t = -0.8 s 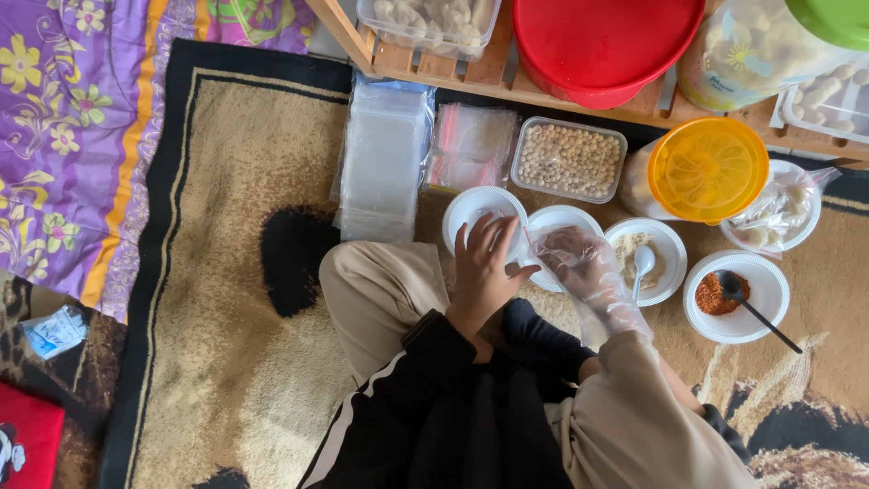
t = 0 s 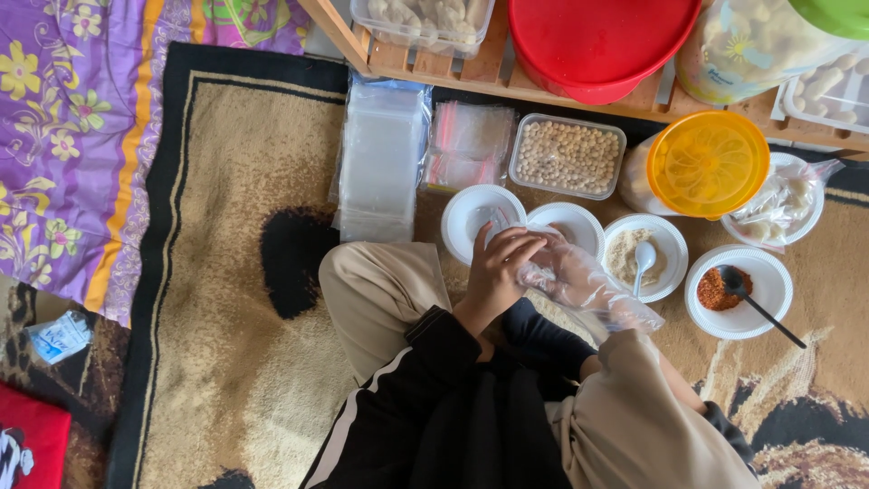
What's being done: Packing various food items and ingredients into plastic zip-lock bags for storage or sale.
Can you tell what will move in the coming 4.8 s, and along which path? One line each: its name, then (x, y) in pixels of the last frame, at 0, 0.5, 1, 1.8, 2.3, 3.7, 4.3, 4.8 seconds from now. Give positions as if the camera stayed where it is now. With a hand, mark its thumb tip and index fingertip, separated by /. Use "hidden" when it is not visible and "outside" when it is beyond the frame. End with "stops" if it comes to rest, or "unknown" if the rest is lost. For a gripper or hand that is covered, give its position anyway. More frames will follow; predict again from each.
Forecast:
white plastic spoon: (642, 265) (642, 265) (642, 265) (655, 278) (667, 270) stops
small clear zip-lock bag: (517, 250) (506, 239) (546, 246) (547, 252) (557, 252) (569, 257) stops
left hand: (533, 263)/(545, 239) (529, 245)/(518, 220) (558, 260)/(551, 228) (559, 269)/(554, 237) (567, 266)/(565, 234) (582, 271)/(584, 240) stops
right hand: (519, 284)/(515, 262) (664, 261)/(660, 241) (629, 315)/(619, 296) (694, 290)/(680, 290) (696, 275)/(684, 281) (695, 284)/(682, 286) (699, 285)/(683, 286) (706, 292)/(694, 289)

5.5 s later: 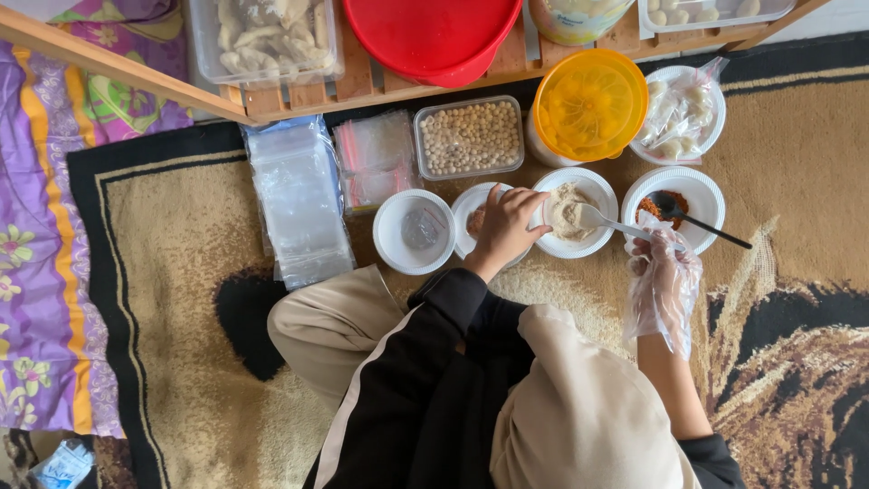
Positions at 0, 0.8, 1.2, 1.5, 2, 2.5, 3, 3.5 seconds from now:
white plastic spoon: (604, 221) (585, 230) (586, 234) (590, 234) (588, 234) (590, 236) (610, 216) (609, 221)
small clear zip-lock bag: (539, 215) (566, 222) (571, 227) (571, 229) (571, 229) (573, 227) (547, 213) (535, 210)
left hand: (548, 229)/(550, 195) (583, 236)/(583, 197) (587, 241)/(586, 203) (591, 245)/(586, 206) (592, 245)/(585, 207) (593, 243)/(589, 205) (562, 220)/(548, 192) (554, 217)/(538, 187)
right hand: (652, 234)/(644, 232) (612, 238)/(605, 242) (608, 254)/(608, 256) (633, 249)/(618, 260) (632, 246)/(613, 254) (643, 250)/(626, 254) (648, 230)/(649, 222) (647, 217)/(632, 227)

